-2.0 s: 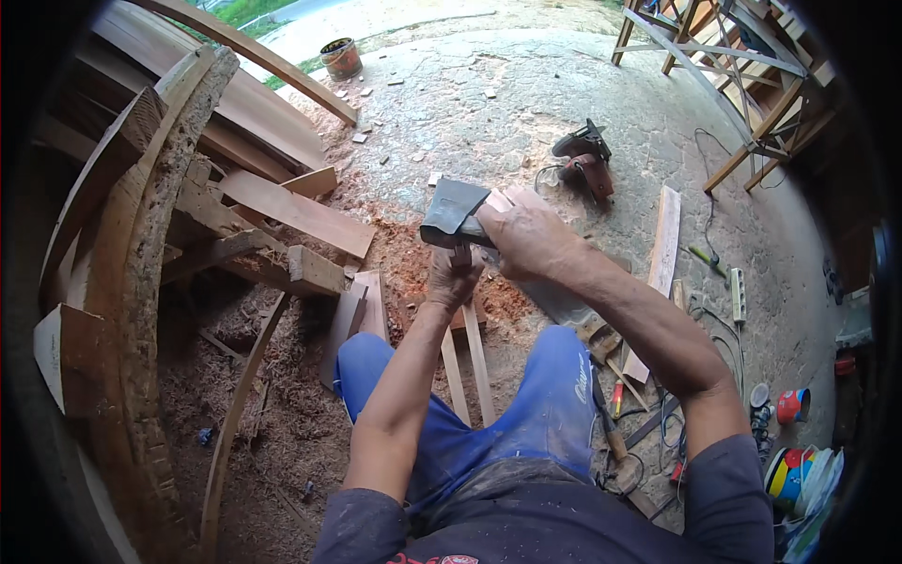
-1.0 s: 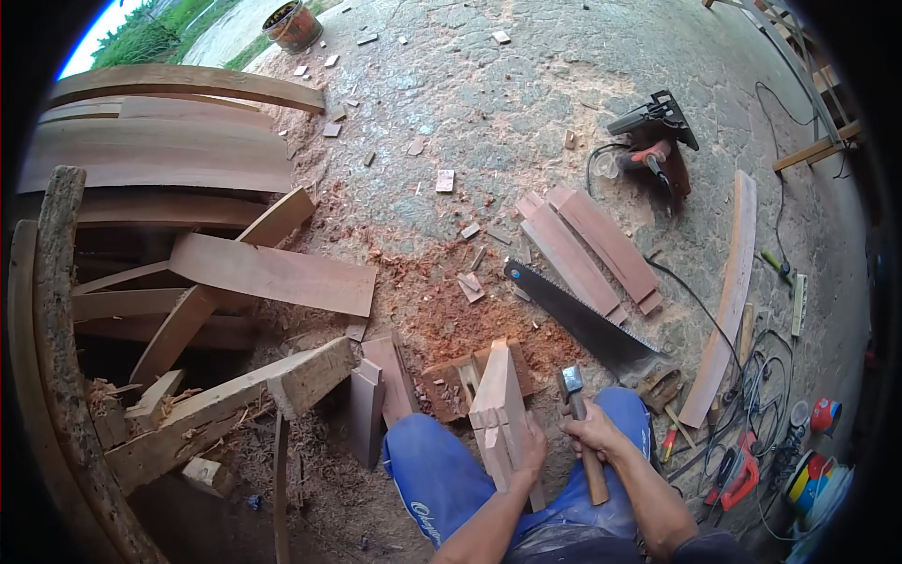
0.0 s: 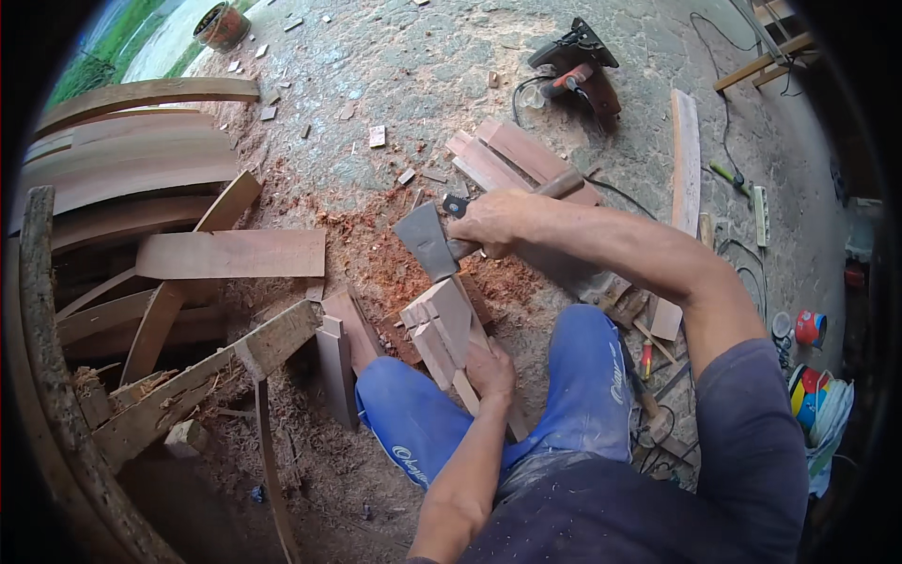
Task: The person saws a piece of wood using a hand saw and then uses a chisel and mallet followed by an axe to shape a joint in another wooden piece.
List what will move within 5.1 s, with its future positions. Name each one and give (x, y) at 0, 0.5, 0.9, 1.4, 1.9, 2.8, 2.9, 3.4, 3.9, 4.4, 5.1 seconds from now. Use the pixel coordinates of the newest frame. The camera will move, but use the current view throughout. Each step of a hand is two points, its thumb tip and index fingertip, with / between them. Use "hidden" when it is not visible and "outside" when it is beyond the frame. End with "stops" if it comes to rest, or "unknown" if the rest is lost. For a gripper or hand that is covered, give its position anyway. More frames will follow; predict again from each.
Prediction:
axe with wooden handle: (476, 224) (461, 203) (492, 235) (574, 311) (518, 340) (517, 361) (504, 329) (500, 349) (513, 341) (520, 359) (532, 391)
short wooden board with tenon ends: (445, 327) (448, 307) (460, 287) (433, 270) (448, 305) (448, 327) (453, 331) (455, 350) (382, 351) (410, 352) (481, 338)
left hand: (493, 342)/(466, 335) (493, 335)/(470, 333) (496, 334)/(472, 327) (463, 328)/(441, 317) (369, 258)/(460, 255) (367, 256)/(442, 300) (380, 260)/(448, 303) (389, 273)/(448, 319) (252, 316)/(348, 327) (295, 367)/(324, 385) (358, 338)/(368, 327)
right hand: (489, 245)/(470, 234) (472, 224)/(457, 214) (494, 259)/(491, 241) (563, 338)/(573, 311) (508, 360)/(511, 338) (509, 365)/(507, 347) (509, 353)/(509, 335) (495, 361)/(502, 342) (510, 351)/(516, 329) (504, 364)/(475, 333) (488, 356)/(493, 307)

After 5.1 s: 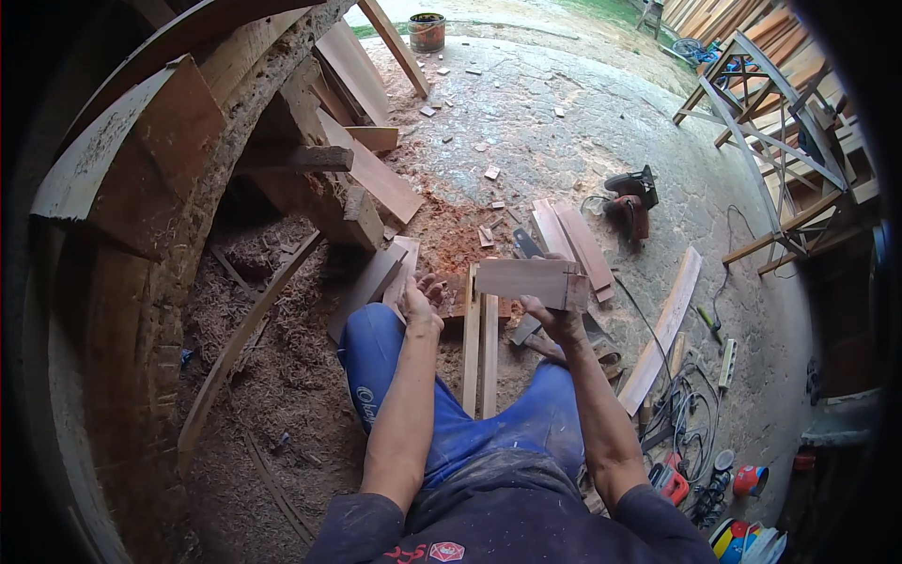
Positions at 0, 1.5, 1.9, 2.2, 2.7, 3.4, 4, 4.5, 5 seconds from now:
axe with wooden handle: (543, 343) (556, 271) (526, 244) (528, 202) (530, 191) (525, 249) (511, 220) (561, 264) (516, 249)
short wooden board with tenon ends: (530, 281) (484, 225) (478, 227) (472, 230) (474, 231) (478, 258) (472, 245) (473, 264) (488, 283)
left hand: (409, 274)/(420, 273) (503, 246)/(491, 209) (505, 245)/(503, 232) (497, 246)/(493, 227) (500, 249)/(491, 222) (507, 252)/(506, 238) (504, 260)/(488, 227) (493, 322)/(457, 319) (497, 331)/(473, 334)
right hand: (526, 299)/(550, 260) (562, 309)/(567, 284) (557, 273)/(558, 248) (560, 257)/(560, 216) (564, 245)/(569, 218) (558, 274)/(554, 253) (558, 266)/(559, 247) (551, 275)/(556, 254) (533, 261)/(523, 255)

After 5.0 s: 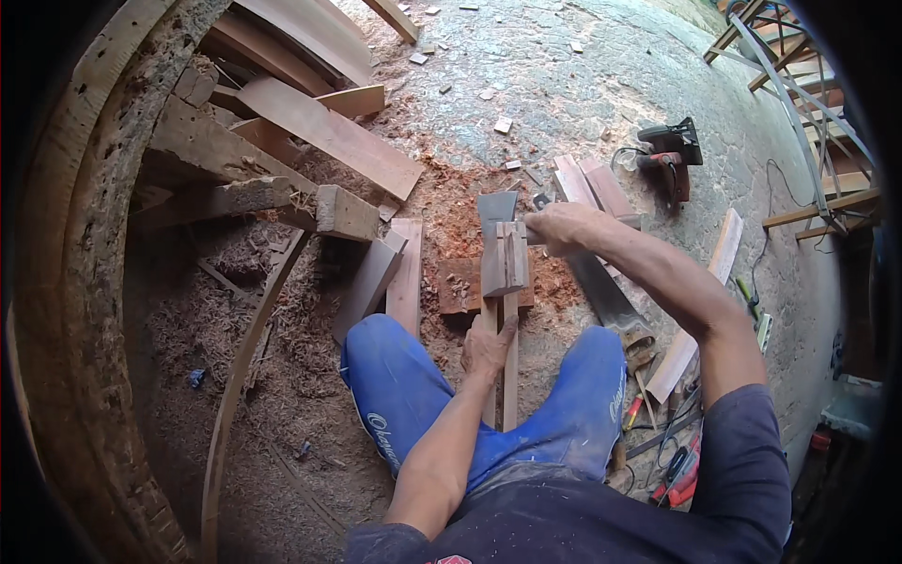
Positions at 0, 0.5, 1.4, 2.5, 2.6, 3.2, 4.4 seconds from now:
axe with wooden handle: (536, 223) (521, 225) (587, 278) (592, 305) (589, 302) (522, 207) (512, 203)
short wooden board with tenon ends: (505, 261) (510, 273) (490, 247) (479, 281) (478, 287) (493, 354) (464, 293)
left hand: (518, 319)/(491, 318) (516, 319)/(493, 313) (519, 280)/(476, 222) (512, 310)/(478, 295) (516, 312)/(479, 297) (516, 332)/(484, 314) (513, 319)/(472, 320)
right hand: (556, 241)/(545, 232) (544, 242)/(529, 234) (587, 318)/(598, 267) (580, 319)/(593, 300) (581, 319)/(594, 299) (503, 214)/(515, 200) (512, 387)/(512, 360)

